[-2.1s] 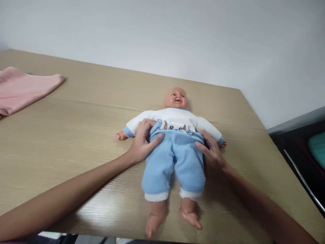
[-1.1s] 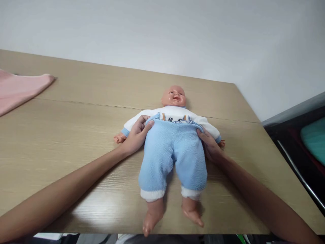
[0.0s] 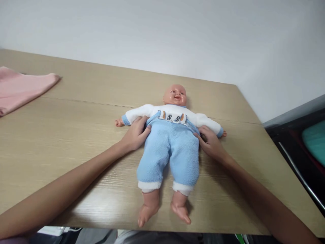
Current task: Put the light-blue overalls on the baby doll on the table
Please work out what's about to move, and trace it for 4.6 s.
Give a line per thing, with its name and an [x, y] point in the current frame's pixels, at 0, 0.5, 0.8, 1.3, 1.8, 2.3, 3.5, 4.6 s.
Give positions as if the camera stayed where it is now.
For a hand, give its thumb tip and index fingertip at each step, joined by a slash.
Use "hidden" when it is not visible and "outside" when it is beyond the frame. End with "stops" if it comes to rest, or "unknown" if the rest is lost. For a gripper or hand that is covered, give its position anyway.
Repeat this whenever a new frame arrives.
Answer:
left hand: [153, 125]/[150, 127] [154, 120]/[154, 122] [153, 119]/[152, 120] [152, 116]/[153, 118] [155, 123]/[154, 124] [151, 118]/[150, 121] [149, 119]/[149, 121] [137, 113]/[140, 114]
right hand: [193, 133]/[196, 138] [197, 129]/[195, 127] [200, 127]/[197, 126] [198, 125]/[193, 124] [199, 126]/[199, 130] [204, 126]/[205, 126] [145, 115]/[137, 116] [153, 109]/[154, 109]

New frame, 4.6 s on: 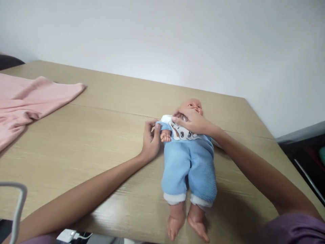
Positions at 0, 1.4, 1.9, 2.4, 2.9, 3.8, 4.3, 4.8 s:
left hand: [159, 125]/[159, 124] [171, 111]/[172, 113] [173, 106]/[168, 103] [176, 116]/[173, 116] [174, 120]/[173, 121] [206, 126]/[203, 122] [211, 133]/[212, 131] [216, 134]/[215, 131]
right hand: [172, 121]/[172, 121] [184, 114]/[192, 117] [191, 112]/[197, 118] [189, 113]/[196, 118] [193, 121]/[197, 121] [225, 151]/[228, 141] [227, 128]/[233, 119] [209, 143]/[208, 133]

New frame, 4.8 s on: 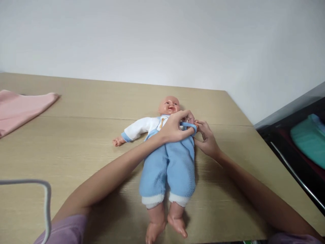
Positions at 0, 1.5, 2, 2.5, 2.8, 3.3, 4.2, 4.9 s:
left hand: [193, 129]/[192, 126] [177, 117]/[179, 115] [175, 120]/[179, 116] [177, 120]/[180, 118] [192, 131]/[187, 130] [194, 134]/[190, 132] [195, 139]/[196, 126] [190, 120]/[188, 115]

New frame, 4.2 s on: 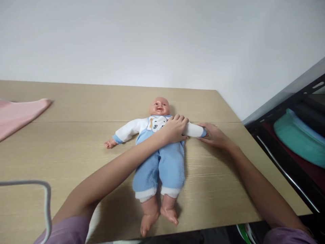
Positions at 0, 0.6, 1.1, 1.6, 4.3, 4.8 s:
baby doll in white shirt: [160, 141] [158, 142] [152, 138] [140, 132] hidden hidden
light-blue overalls: [160, 157] [158, 158] [149, 157] [139, 154] hidden hidden
left hand: [187, 137]/[187, 125] [180, 119]/[178, 114] [150, 102]/[152, 102] [122, 100]/[139, 100] unknown
right hand: [198, 138]/[196, 126] [181, 146]/[177, 138] [165, 130]/[160, 130] [149, 136]/[149, 140] [157, 139]/[157, 138] [176, 149]/[175, 149]

